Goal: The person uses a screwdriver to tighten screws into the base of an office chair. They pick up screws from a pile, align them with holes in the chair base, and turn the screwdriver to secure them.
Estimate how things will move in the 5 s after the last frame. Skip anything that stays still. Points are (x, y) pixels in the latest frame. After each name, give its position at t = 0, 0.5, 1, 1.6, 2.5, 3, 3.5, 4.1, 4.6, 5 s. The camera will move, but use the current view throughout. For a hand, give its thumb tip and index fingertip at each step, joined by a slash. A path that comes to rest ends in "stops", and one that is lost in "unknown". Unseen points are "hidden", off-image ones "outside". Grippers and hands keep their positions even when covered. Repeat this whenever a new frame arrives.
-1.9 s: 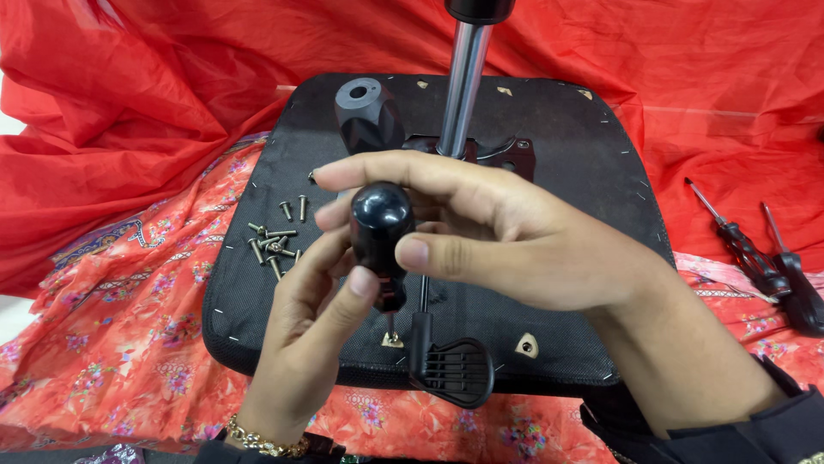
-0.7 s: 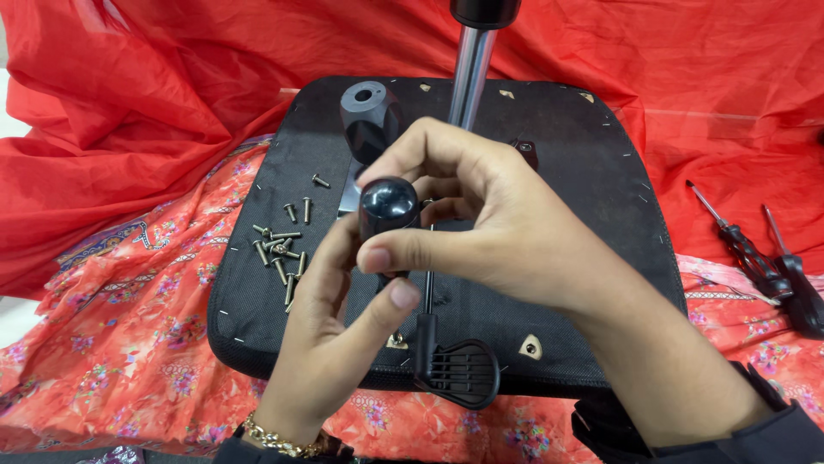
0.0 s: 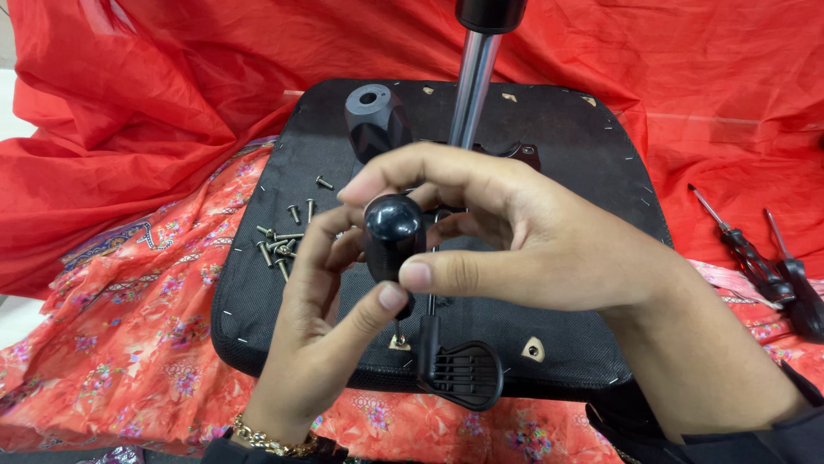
left hand: (402, 292)/(383, 223) (386, 280)/(392, 224) (378, 278)/(393, 230) (413, 308)/(402, 230) (403, 295)/(383, 228) (411, 303)/(387, 232) (422, 287)/(412, 228) (416, 285)/(409, 231) (393, 284)/(398, 230) (409, 285)/(389, 220)
right hand: (413, 285)/(375, 206) (415, 291)/(369, 218) (418, 272)/(382, 205) (373, 282)/(368, 209) (380, 265)/(367, 185) (407, 240)/(375, 180) (387, 269)/(371, 194) (414, 266)/(373, 188) (409, 242)/(370, 205) (404, 262)/(373, 204)

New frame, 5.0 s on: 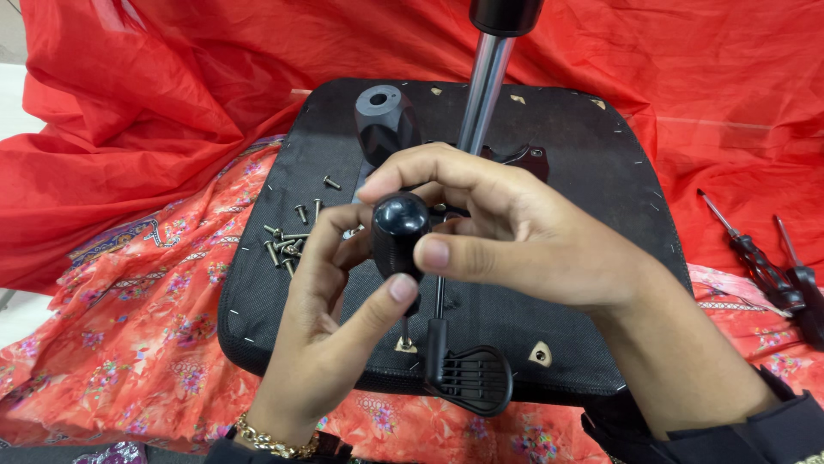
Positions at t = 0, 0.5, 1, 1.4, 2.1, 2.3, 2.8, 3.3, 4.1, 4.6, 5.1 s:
left hand: (415, 285)/(395, 219) (410, 284)/(402, 222) (396, 272)/(393, 210) (404, 276)/(408, 224) (379, 266)/(381, 209) (397, 269)/(401, 234) (352, 265)/(358, 220) (391, 293)/(374, 240) (425, 299)/(401, 236) (418, 307)/(401, 239) (420, 309)/(403, 241)
right hand: (411, 261)/(380, 203) (420, 263)/(387, 199) (424, 219)/(382, 187) (409, 243)/(390, 188) (400, 244)/(368, 185) (392, 264)/(381, 198) (401, 267)/(370, 202) (386, 282)/(408, 206) (380, 283)/(395, 210) (391, 280)/(385, 198) (404, 270)/(376, 211)

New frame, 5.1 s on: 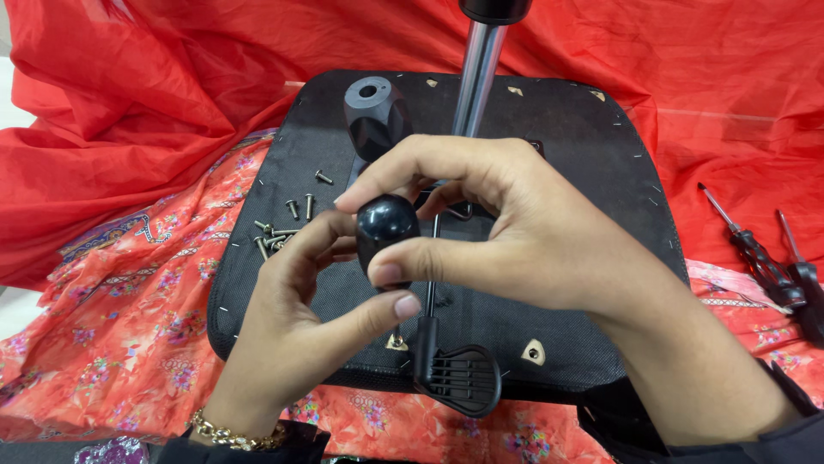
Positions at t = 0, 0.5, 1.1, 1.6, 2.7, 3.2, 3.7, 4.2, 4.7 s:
large black-handled screwdriver: (389, 259) (399, 262) (393, 262) (394, 267) (396, 279) (402, 279) (399, 267) (395, 273) (399, 267)
left hand: (409, 309)/(392, 240) (396, 290)/(400, 241) (390, 289)/(395, 236) (394, 306)/(400, 241) (404, 311)/(396, 245) (402, 312)/(384, 225) (407, 305)/(394, 226) (423, 312)/(398, 241) (403, 305)/(396, 231)
right hand: (389, 270)/(360, 210) (409, 273)/(371, 213) (396, 265)/(368, 202) (389, 287)/(374, 220) (412, 308)/(364, 216) (417, 313)/(374, 249) (416, 291)/(378, 230) (426, 286)/(372, 221) (420, 296)/(381, 223)

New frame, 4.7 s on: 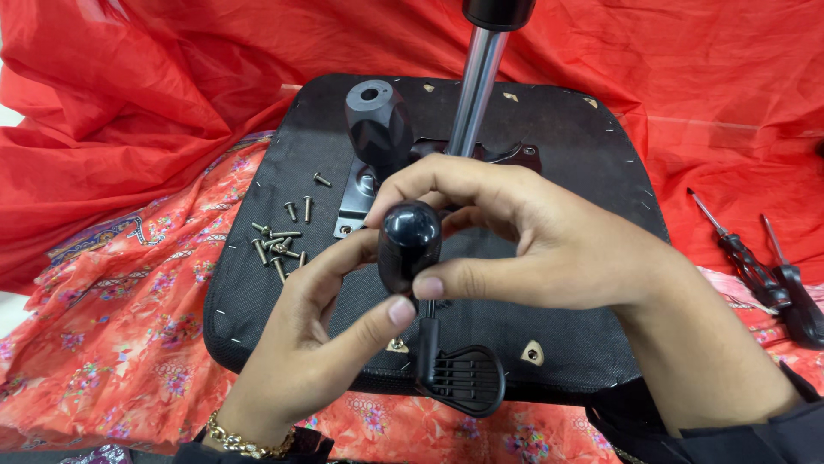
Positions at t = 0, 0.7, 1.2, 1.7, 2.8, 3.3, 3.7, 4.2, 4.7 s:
large black-handled screwdriver: (407, 268) (505, 201) (547, 208) (648, 213) (794, 218) (796, 216) (789, 211) (784, 213) (766, 220)
metal screw: hidden (294, 295) (286, 282) (383, 263) (558, 318) (502, 316) (580, 347) (535, 335) (538, 342)
left hand: (410, 306)/(402, 232) (273, 306)/(277, 273) (305, 297)/(307, 290) (394, 274)/(383, 250) (557, 305)/(543, 287) (517, 317)/(511, 304) (579, 354)/(586, 340) (530, 339)/(534, 319) (538, 349)/(545, 324)
right hand: (430, 296)/(391, 225) (594, 134)/(564, 139) (676, 142)/(618, 171) (744, 172)/(739, 175) outside outside outside outside outside

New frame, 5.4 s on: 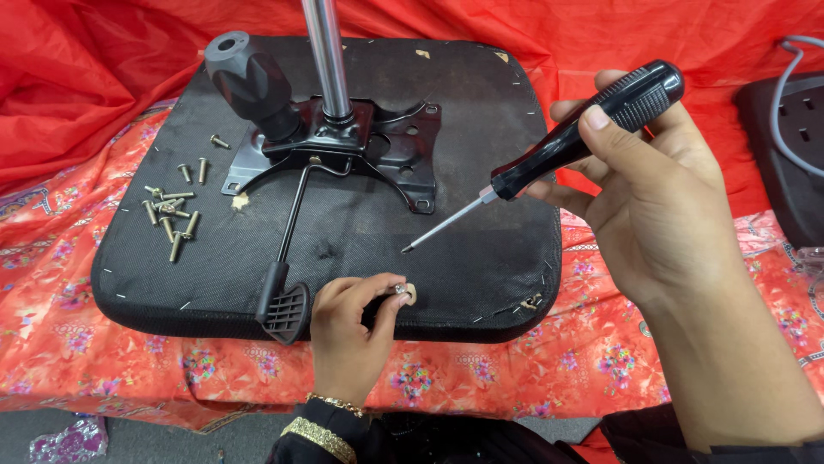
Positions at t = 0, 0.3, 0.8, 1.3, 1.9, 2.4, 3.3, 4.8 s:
large black-handled screwdriver: (547, 156) (548, 154) (512, 183) (501, 176) (499, 172) (483, 173) (434, 181) (412, 200)
left hand: (404, 294)/(400, 280) (403, 292)/(403, 282) (412, 294)/(409, 281) (410, 291)/(409, 278) (411, 294)/(408, 279) (411, 296)/(410, 283) (417, 298)/(409, 289) (424, 306)/(408, 301)
right hand: (598, 117)/(606, 83) (600, 117)/(613, 81) (515, 170)/(529, 110) (494, 167)/(516, 96) (494, 162)/(512, 93) (476, 170)/(493, 95) (448, 186)/(432, 69) (391, 223)/(360, 127)

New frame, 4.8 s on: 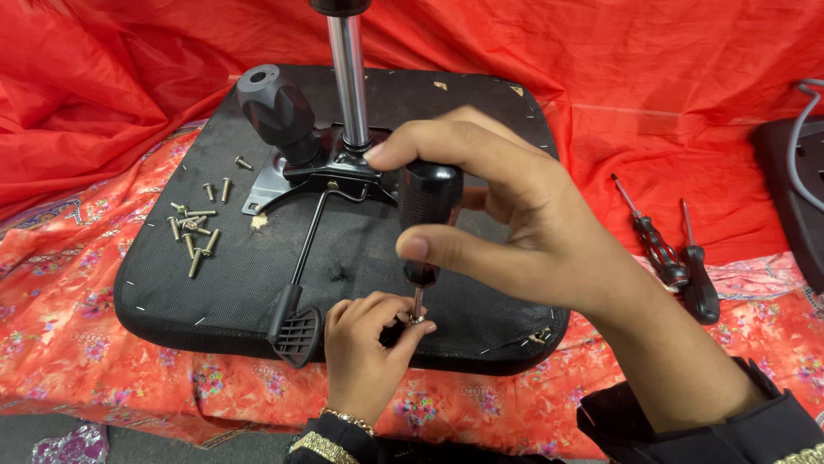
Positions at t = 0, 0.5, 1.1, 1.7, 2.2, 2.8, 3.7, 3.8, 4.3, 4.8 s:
large black-handled screwdriver: (426, 227) (429, 232) (413, 236) (432, 237) (447, 236) (439, 229) (444, 220) (444, 218) (429, 211) (423, 222)
left hand: (430, 324)/(415, 318) (418, 320)/(412, 296) (425, 320)/(419, 310) (461, 306)/(405, 225) (477, 271)/(429, 200) (464, 267)/(438, 214) (444, 240)/(442, 181) (447, 237)/(446, 191) (436, 235)/(429, 180) (449, 252)/(444, 184)
right hand: (406, 248)/(382, 159) (406, 247)/(375, 166) (423, 245)/(385, 168) (392, 273)/(421, 173) (430, 243)/(412, 198) (429, 255)/(434, 162) (415, 210)/(422, 151) (412, 197)/(416, 147) (411, 211)/(420, 120) (409, 232)/(417, 147)

